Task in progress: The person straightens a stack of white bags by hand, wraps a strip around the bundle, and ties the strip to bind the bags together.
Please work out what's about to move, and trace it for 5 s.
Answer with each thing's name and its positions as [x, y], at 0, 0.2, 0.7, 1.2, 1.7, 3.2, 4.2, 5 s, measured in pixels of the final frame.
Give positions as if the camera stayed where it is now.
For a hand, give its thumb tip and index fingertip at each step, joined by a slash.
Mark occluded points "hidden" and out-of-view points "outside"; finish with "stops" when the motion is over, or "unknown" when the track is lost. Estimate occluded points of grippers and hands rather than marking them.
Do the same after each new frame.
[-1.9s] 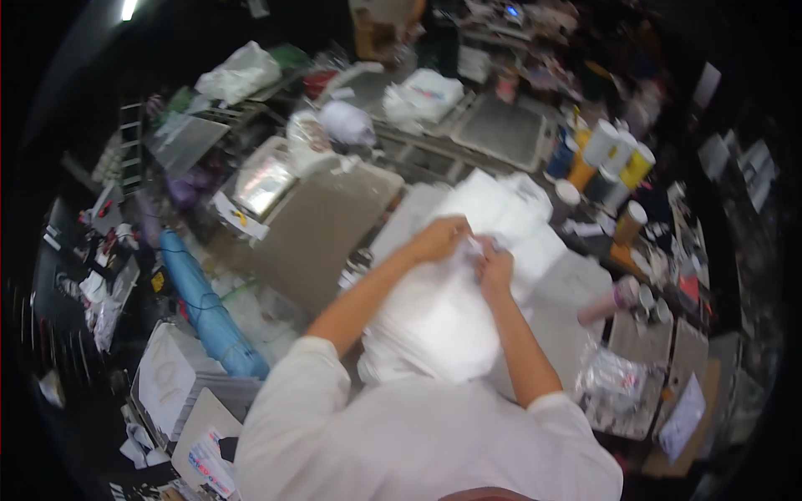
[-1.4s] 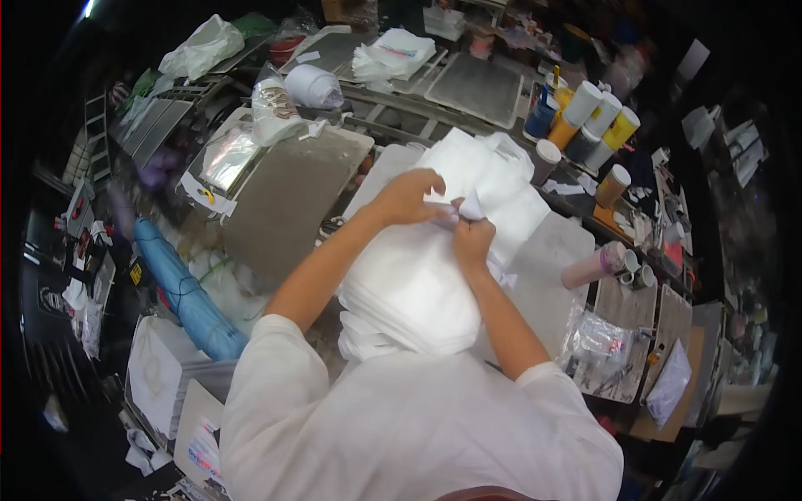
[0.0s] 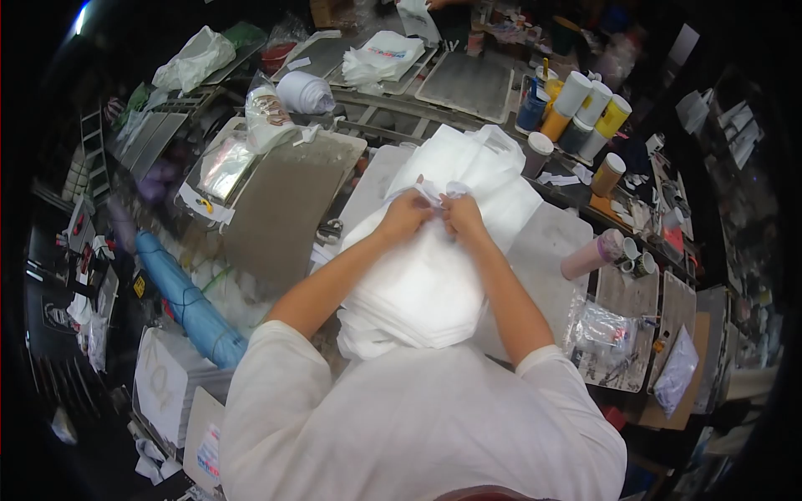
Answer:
pale lavender fabric strip: [437, 204] [441, 204] [442, 208] [426, 215] [451, 223] [430, 221] [454, 215] [439, 208]
left hand: [433, 213]/[429, 207] [426, 192]/[427, 192] [439, 208]/[434, 219] [390, 199]/[383, 200] [440, 214]/[433, 219] [407, 222]/[409, 211] [445, 214]/[444, 216] [441, 209]/[434, 217]
right hand: [440, 197]/[443, 206] [444, 197]/[447, 204] [447, 192]/[444, 210] [467, 206]/[457, 205] [463, 222]/[461, 221] [448, 223]/[448, 222] [466, 210]/[462, 221] [443, 219]/[446, 206]

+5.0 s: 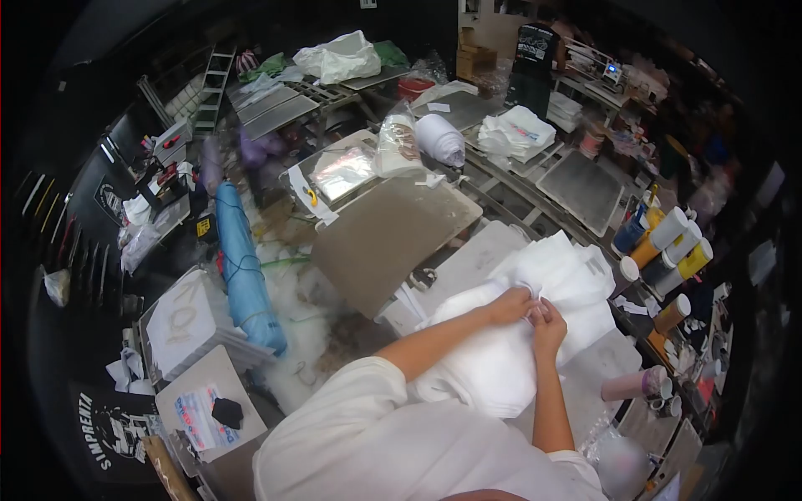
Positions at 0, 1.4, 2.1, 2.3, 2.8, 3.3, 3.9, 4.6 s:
pale lavender fabric strip: [535, 301] [526, 310] [532, 313] [533, 319] [536, 325] [518, 305] [522, 318] [525, 322]
left hand: [537, 302]/[527, 306] [521, 313]/[519, 311] [517, 312]/[516, 306] [519, 319]/[517, 312] [531, 329]/[527, 311] [503, 297]/[486, 267] [500, 330]/[526, 275] [500, 314]/[523, 278]
right hand: [536, 312]/[541, 301] [531, 311]/[527, 310] [554, 324]/[555, 321] [593, 352]/[594, 354] [551, 351]/[538, 347] [563, 338]/[558, 335] [513, 345]/[558, 317] [552, 346]/[557, 358]

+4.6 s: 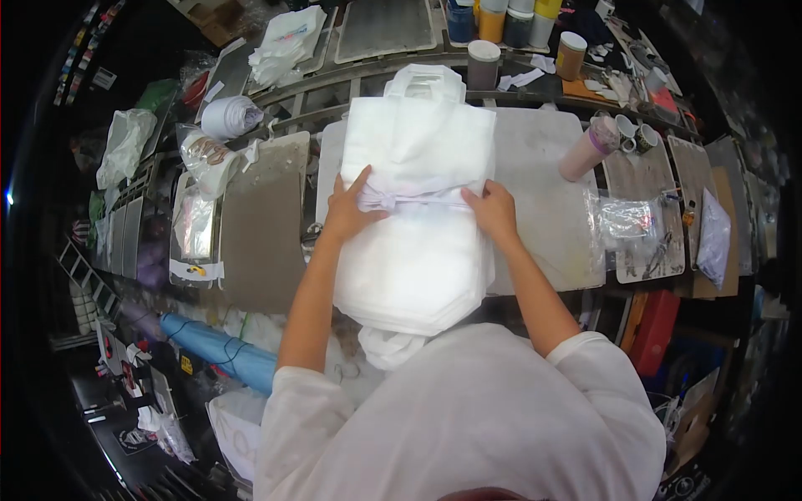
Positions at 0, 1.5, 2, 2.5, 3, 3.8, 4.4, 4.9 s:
stack of white bags: [416, 210] [410, 205] [395, 212] [355, 203] [335, 211] [410, 213] [435, 209] [440, 199]
pale lavender fabric strip: [414, 199] [418, 190] [402, 195] [362, 181] [340, 185] [368, 214] [424, 193] [452, 180]
left hand: [383, 216]/[369, 165] [330, 224]/[352, 222] [346, 233]/[359, 227] [298, 216]/[289, 201] [296, 213]/[309, 209] [321, 234]/[326, 231] [436, 261]/[441, 258] [449, 209]/[439, 165]
right hand: [462, 194]/[481, 198] [497, 186]/[486, 193] [469, 170]/[450, 178] [462, 194]/[462, 191] [378, 176]/[380, 176] [410, 202]/[423, 166] [528, 344]/[505, 295] [454, 210]/[470, 186]

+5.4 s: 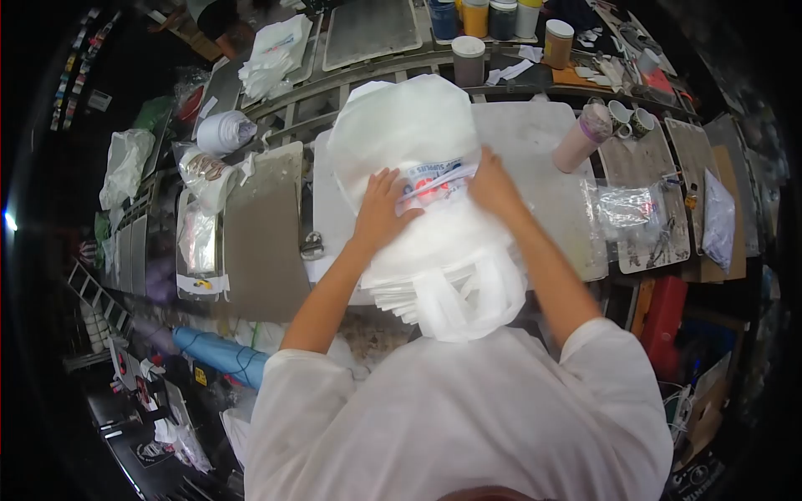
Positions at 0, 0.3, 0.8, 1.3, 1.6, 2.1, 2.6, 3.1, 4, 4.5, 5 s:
pale lavender fabric strip: [434, 183] [454, 174] [443, 182] [453, 178] [462, 175] [459, 176] [442, 181] [420, 187] [419, 189] [423, 187] [410, 190]
left hand: [420, 216]/[404, 176] [439, 207]/[436, 182] [451, 200]/[438, 161] [452, 186]/[445, 161] [448, 174]/[445, 172] [453, 190]/[447, 183] [440, 201]/[434, 164] [406, 206]/[393, 197] [394, 207]/[389, 198] [395, 208]/[390, 200] [377, 206]/[363, 201]
right hand: [462, 177]/[484, 149] [449, 139]/[469, 132] [453, 135]/[473, 133] [461, 185]/[495, 172] [457, 186]/[487, 176] [463, 177]/[484, 172] [469, 178]/[469, 155] [444, 178]/[444, 165] [454, 201]/[446, 177] [458, 201]/[452, 182] [452, 194]/[460, 180]

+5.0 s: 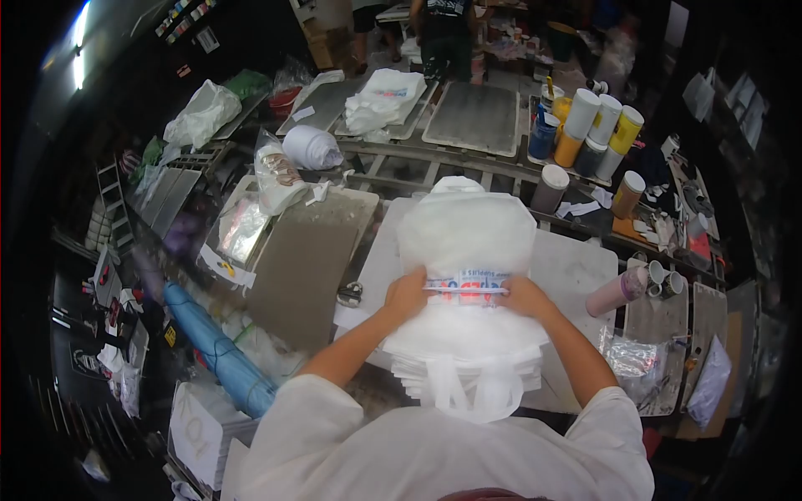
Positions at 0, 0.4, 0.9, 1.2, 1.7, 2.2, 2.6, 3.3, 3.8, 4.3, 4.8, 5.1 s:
pale lavender fabric strip: [465, 289] [465, 291] [466, 293] [468, 292] [470, 290] [466, 296] [443, 298] [451, 290] [454, 289] [452, 288] [462, 277] [462, 287]
left hand: [432, 292]/[422, 282] [428, 298]/[424, 283] [433, 302]/[423, 294] [420, 305]/[406, 289] [453, 324]/[455, 255] [424, 302]/[419, 281] [386, 413]/[384, 408] [379, 389]/[376, 394] [382, 401]/[381, 404] [382, 405]/[380, 406] [444, 289]/[447, 286] [452, 285]/[457, 277]
right hand: [496, 306]/[507, 297] [500, 305]/[504, 287] [503, 304]/[510, 284] [518, 299]/[527, 288] [482, 302]/[492, 247] [505, 295]/[513, 270] [467, 311]/[471, 296] [471, 299]/[480, 287] [470, 297]/[480, 289] [471, 294]/[481, 286] [457, 287]/[464, 279] [452, 292]/[460, 281]

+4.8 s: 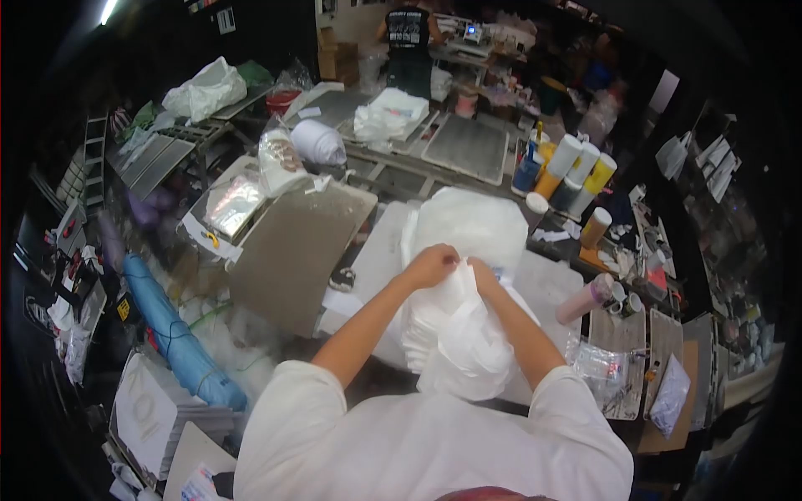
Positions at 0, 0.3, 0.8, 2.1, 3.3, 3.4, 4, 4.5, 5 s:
pale lavender fabric strip: [464, 264] [460, 275] [454, 274] [447, 272] [465, 278] [464, 277] [464, 277] [466, 278] [479, 276]
left hand: [454, 266]/[456, 264] [453, 272]/[457, 266] [449, 283]/[449, 271] [429, 275]/[424, 261] [431, 280]/[428, 274] [430, 278]/[426, 273] [429, 279]/[416, 272] [417, 273]/[413, 265] [471, 281]/[474, 268]
right hand: [453, 278]/[459, 272] [450, 280]/[457, 272] [448, 284]/[452, 277] [451, 286]/[464, 276] [499, 283]/[501, 278] [501, 281]/[502, 276] [499, 282]/[525, 268] [521, 282]/[524, 279] [489, 302]/[489, 281]

